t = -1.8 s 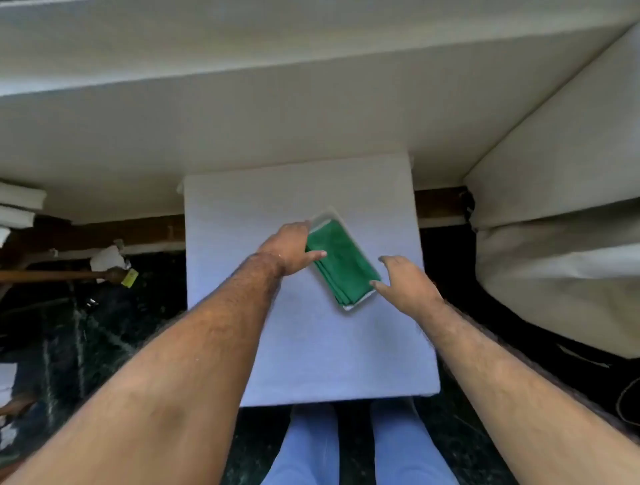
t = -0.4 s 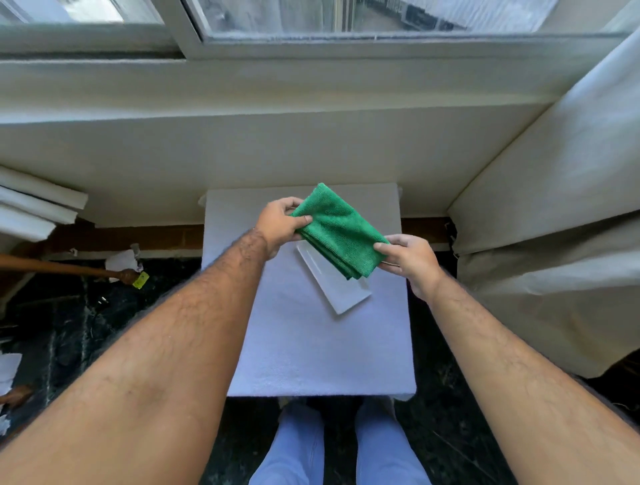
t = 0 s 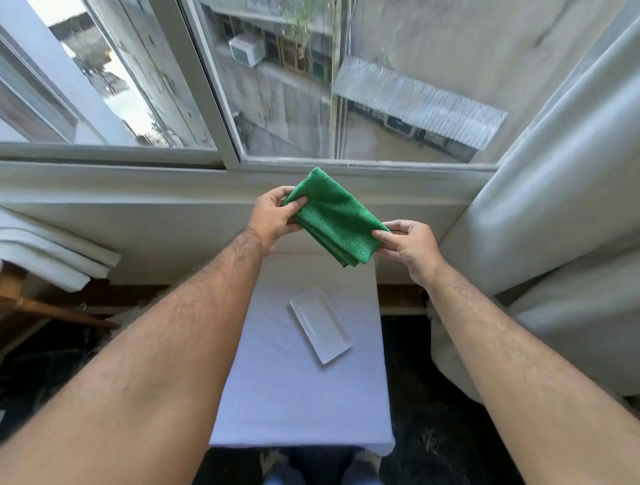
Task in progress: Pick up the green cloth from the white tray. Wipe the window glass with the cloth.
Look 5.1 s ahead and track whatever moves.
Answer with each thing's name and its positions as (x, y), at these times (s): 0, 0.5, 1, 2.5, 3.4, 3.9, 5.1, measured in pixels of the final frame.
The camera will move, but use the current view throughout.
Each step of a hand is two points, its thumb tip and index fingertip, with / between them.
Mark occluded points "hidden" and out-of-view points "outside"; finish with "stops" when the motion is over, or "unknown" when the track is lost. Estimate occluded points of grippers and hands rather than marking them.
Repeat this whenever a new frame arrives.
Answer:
folded green cloth: (335, 216) (374, 31) outside hidden hidden hidden hidden
left hand: (305, 205)/(304, 197) outside unknown
right hand: (373, 238)/(376, 233) (438, 65)/(449, 57) outside unknown

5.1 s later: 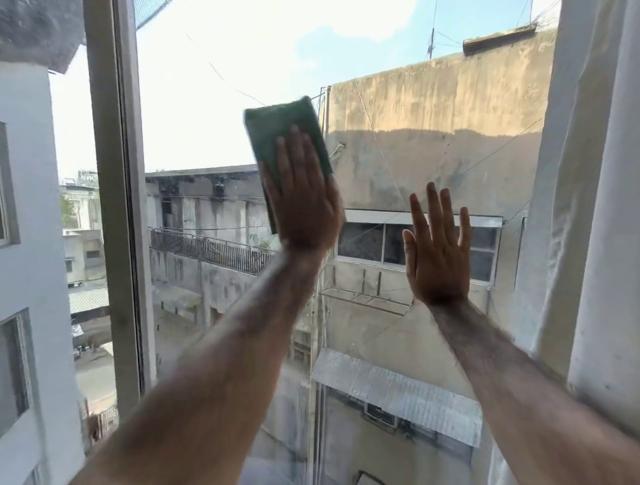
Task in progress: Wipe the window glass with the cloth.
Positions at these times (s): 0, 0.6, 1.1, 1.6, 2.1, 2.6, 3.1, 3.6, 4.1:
folded green cloth: (288, 160) (213, 223) (364, 221) (223, 232) (356, 188) (215, 260) (336, 181) (233, 248) (362, 173)
left hand: (321, 172)/(297, 140) (237, 244)/(223, 205) (386, 250)/(384, 208) (245, 257)/(233, 217) (382, 215)/(375, 175) (231, 288)/(224, 246) (363, 199)/(352, 161) (257, 268)/(243, 231) (388, 203)/(382, 161)

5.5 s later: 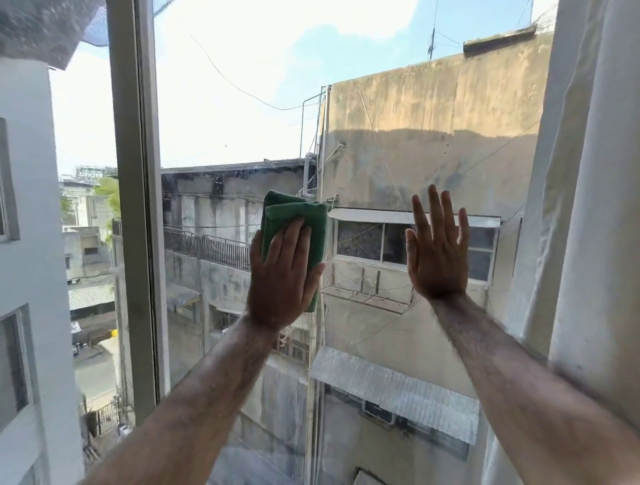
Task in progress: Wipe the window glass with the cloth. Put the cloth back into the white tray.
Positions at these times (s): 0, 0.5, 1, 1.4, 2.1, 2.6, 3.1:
folded green cloth: (293, 248) (294, 253) (290, 261) (289, 294) outside outside outside
left hand: (318, 259)/(301, 226) (283, 212)/(288, 186) (270, 221)/(272, 205) (251, 260)/(239, 248) outside outside outside
right hand: (414, 226)/(424, 192) (416, 226)/(424, 193) (408, 238)/(423, 199) (313, 325)/(315, 312) outside outside outside

